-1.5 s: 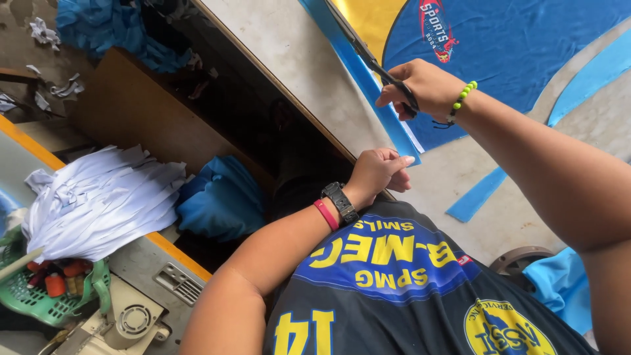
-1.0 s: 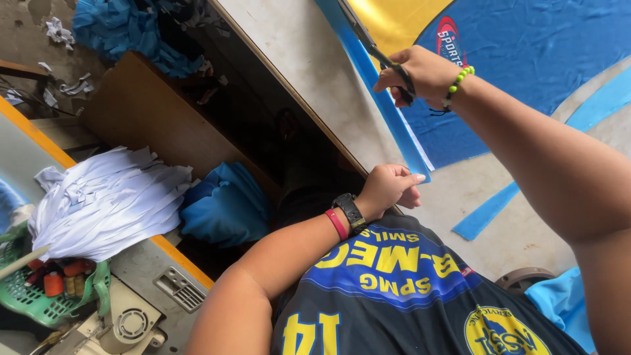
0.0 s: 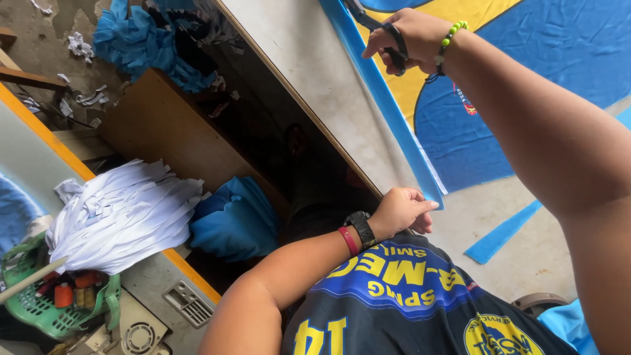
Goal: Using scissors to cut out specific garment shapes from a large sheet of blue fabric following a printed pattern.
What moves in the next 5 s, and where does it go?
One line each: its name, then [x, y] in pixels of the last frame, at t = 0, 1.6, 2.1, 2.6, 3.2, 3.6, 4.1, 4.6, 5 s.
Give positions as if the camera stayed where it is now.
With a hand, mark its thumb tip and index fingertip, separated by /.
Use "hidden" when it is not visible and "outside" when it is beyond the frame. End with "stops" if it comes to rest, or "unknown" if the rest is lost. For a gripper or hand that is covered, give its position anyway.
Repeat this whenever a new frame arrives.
black tailor scissors: [375, 27] outside hidden hidden [491, 121] [465, 118] [445, 165] [432, 188] [437, 154]
navy and yellow printed pattern panel: [523, 54] [523, 54] [523, 54] [523, 54] [523, 54] outside outside outside outside
narrow light blue fabric strip: [389, 108] [347, 90] [192, 91] [8, 20] hidden hidden hidden hidden hidden
left hand: [438, 204]/[428, 210] [330, 243]/[338, 245] [37, 4]/outside [3, 20]/[14, 31] outside outside outside [400, 54]/outside [435, 84]/[454, 36]
right hand: [362, 50]/[376, 55] outside unknown

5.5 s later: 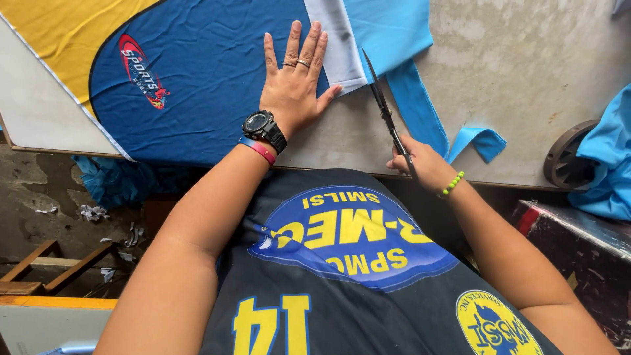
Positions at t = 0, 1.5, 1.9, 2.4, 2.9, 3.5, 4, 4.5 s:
black tailor scissors: [388, 118] [359, 57] [348, 16] outside outside outside outside outside
right hand: [388, 163]/[396, 161] [363, 106]/[372, 109] [357, 76]/[363, 81] [344, 37]/[355, 44] outside outside outside outside

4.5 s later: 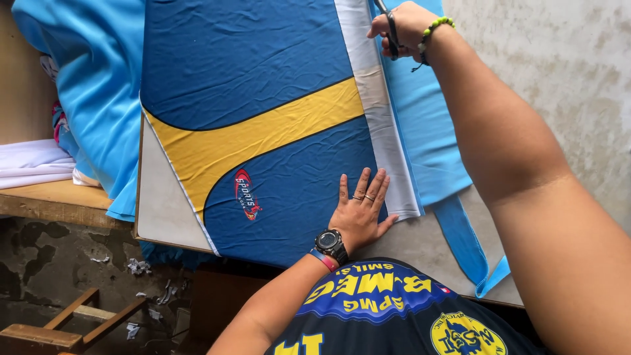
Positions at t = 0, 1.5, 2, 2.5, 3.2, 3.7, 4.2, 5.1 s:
black tailor scissors: [389, 25] [562, 242] [518, 225] [527, 192] [504, 225] stops
navy and yellow printed pattern panel: [271, 126] [271, 126] [271, 126] [271, 126] [245, 132] [246, 143] [254, 135] outside
wide light blue offcut with tail: [429, 143] [493, 215] [44, 232] outside hidden hidden hidden hidden
light blue cut garment piece: hidden hidden hidden hidden [340, 119] [355, 111] [358, 97] [331, 176]
left hand: [399, 218]/[389, 176] [443, 222]/[458, 224] [56, 278]/[44, 274] [80, 351]/[91, 346] [328, 191]/[329, 186] [353, 203]/[359, 204] [353, 203]/[356, 201] [283, 103]/[285, 114]
right hand: [366, 36]/[374, 35] [513, 264]/[519, 260] [490, 233]/[494, 244] [453, 191]/[469, 190] [323, 200]/[324, 190] [355, 204]/[358, 201] [357, 204]/[361, 198] [402, 205]/[399, 206]

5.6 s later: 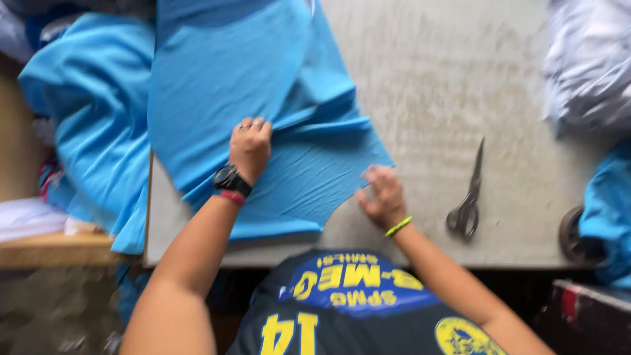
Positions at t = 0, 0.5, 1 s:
left hand: [273, 134]/[268, 129] [285, 113]/[272, 108] [285, 122]/[290, 124]
right hand: [361, 193]/[366, 176] [358, 200]/[366, 186] [360, 205]/[371, 195]

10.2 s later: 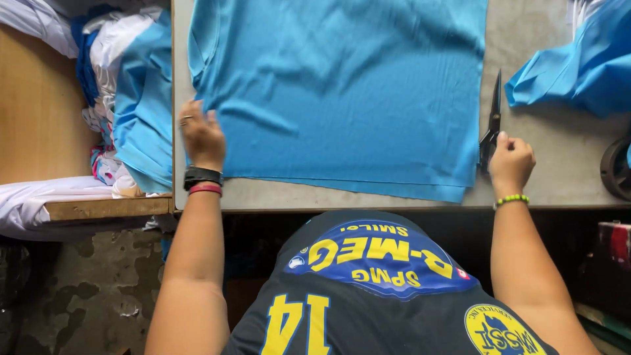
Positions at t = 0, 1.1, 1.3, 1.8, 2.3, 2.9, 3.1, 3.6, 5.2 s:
large light blue fabric sheet: [340, 99] [328, 96] [334, 94] [338, 93] [330, 86] [331, 83] [334, 79] [350, 51] [297, 57]
left hand: [209, 113]/[200, 102] [437, 187]/[448, 165] [453, 180]/[461, 160] [453, 148]/[449, 144] [465, 130]/[469, 131] [464, 141]/[480, 140] [464, 134]/[479, 128] [471, 131]/[474, 126] [384, 64]/[397, 52]
right hand: [505, 134]/[506, 144] [456, 176]/[472, 174] [463, 185]/[476, 168] [472, 167]/[476, 169] [466, 155]/[468, 155] [461, 149]/[460, 147] [463, 145]/[464, 144] [461, 153]/[464, 132] [398, 50]/[405, 50]

